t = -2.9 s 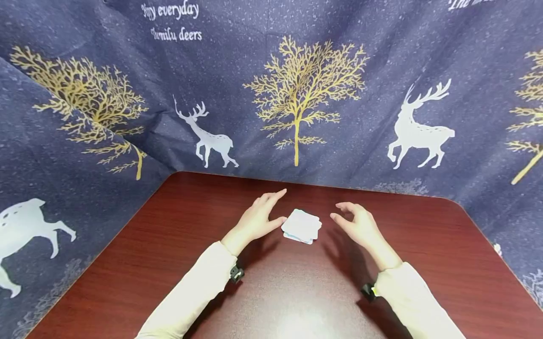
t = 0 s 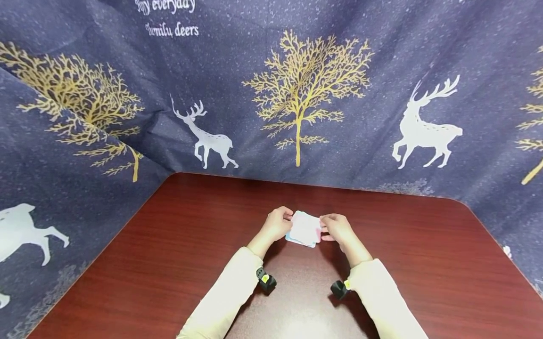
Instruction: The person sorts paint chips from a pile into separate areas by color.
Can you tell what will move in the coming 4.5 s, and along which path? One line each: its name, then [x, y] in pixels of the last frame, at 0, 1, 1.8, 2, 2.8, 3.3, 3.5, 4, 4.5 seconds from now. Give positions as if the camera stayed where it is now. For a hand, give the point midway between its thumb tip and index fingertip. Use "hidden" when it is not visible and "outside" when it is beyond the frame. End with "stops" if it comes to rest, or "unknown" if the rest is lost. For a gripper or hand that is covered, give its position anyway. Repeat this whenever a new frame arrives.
pink paint chip: [305, 228] [306, 228] [306, 226] [305, 225] [301, 217] [296, 216] [290, 214] [277, 208] [266, 208]
left hand: [290, 220] [291, 225] [291, 226] [290, 225] [288, 215] [283, 212] [278, 210] [265, 203] [253, 203]
right hand: [320, 220] [319, 226] [319, 227] [319, 225] [316, 216] [312, 215] [307, 215] [292, 209] [277, 211]

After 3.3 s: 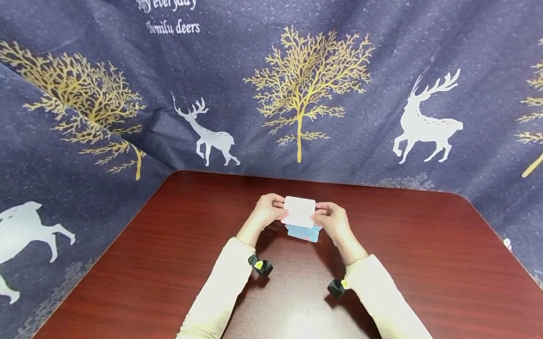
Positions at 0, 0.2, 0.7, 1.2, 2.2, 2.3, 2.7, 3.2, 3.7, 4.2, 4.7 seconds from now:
pink paint chip: [299, 212] [292, 209] [279, 204] [269, 204] [260, 216] [259, 216] stops
left hand: [285, 208] [281, 206] [267, 200] [255, 200] [248, 212] [249, 213] [251, 212] [252, 201] [269, 197] [283, 200] [292, 210]
right hand: [314, 211] [309, 211] [294, 206] [279, 207] [273, 215] [272, 215] [272, 216] [275, 209] [296, 204] [317, 203] [322, 212]

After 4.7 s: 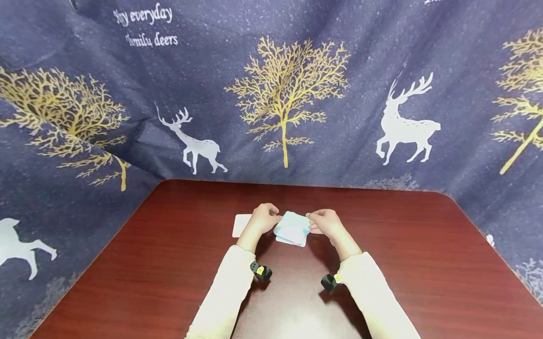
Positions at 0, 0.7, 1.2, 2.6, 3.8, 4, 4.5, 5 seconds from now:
light blue paint chip: [293, 227] [288, 230] [288, 228] [288, 222] [291, 222] [295, 221] [310, 214] [329, 215]
left hand: [278, 215] [280, 221] [280, 222] [280, 217] [281, 217] [282, 216] [295, 209] [313, 210]
right hand: [308, 216] [307, 222] [306, 221] [307, 218] [309, 219] [310, 217] [326, 211] [344, 211]

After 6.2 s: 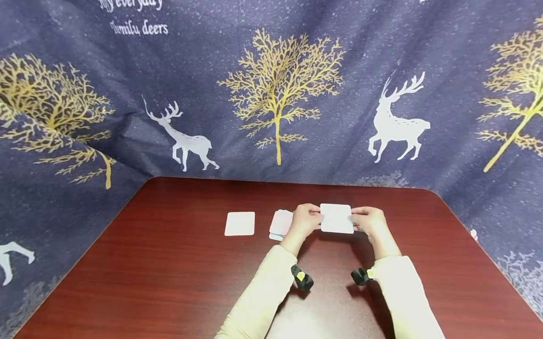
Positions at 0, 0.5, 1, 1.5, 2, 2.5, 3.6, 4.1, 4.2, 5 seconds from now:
light blue paint chip: [336, 218] [337, 222] [337, 226] [335, 227] [334, 228] [337, 232] stops
left hand: [321, 214] [323, 217] [322, 225] [324, 223] [322, 225] [321, 219] [288, 197] [280, 202] [282, 204] [277, 215]
right hand: [349, 216] [350, 220] [350, 224] [349, 226] [349, 226] [347, 222] [319, 204] [305, 209] [302, 211] [300, 217]

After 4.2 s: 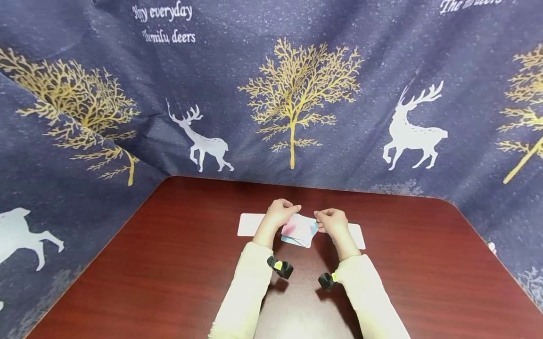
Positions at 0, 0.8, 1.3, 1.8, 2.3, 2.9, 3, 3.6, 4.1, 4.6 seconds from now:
pink paint chip: [298, 228] [298, 228] [298, 227] [299, 227] [298, 225] [299, 223] [299, 223] [300, 220] [298, 218] [287, 214]
left hand: [296, 207] [289, 218] [287, 223] [285, 224] [285, 222] [286, 219] [287, 217] [288, 213] [286, 210] [274, 207]
right hand: [315, 214] [312, 220] [311, 222] [311, 222] [312, 223] [314, 221] [314, 221] [315, 218] [312, 217] [303, 211]

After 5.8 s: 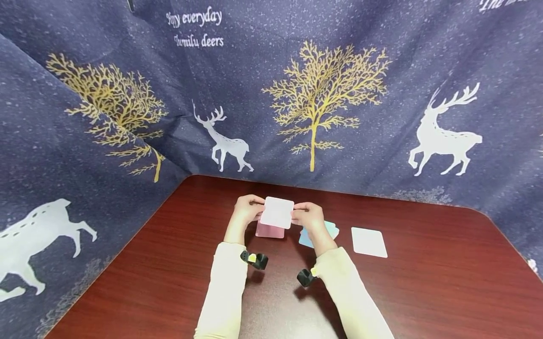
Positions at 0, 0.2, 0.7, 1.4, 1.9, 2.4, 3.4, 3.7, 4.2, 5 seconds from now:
pink paint chip: [277, 213] [275, 214] [273, 216] [274, 220] [274, 221] [273, 224] [276, 226] stops
left hand: [264, 205] [263, 206] [259, 210] [260, 216] [260, 218] [260, 219] [273, 211] [281, 208] [294, 209] [308, 219]
right hand: [292, 211] [290, 213] [285, 215] [283, 218] [281, 220] [282, 221] [296, 214] [305, 214] [319, 213] [338, 219]

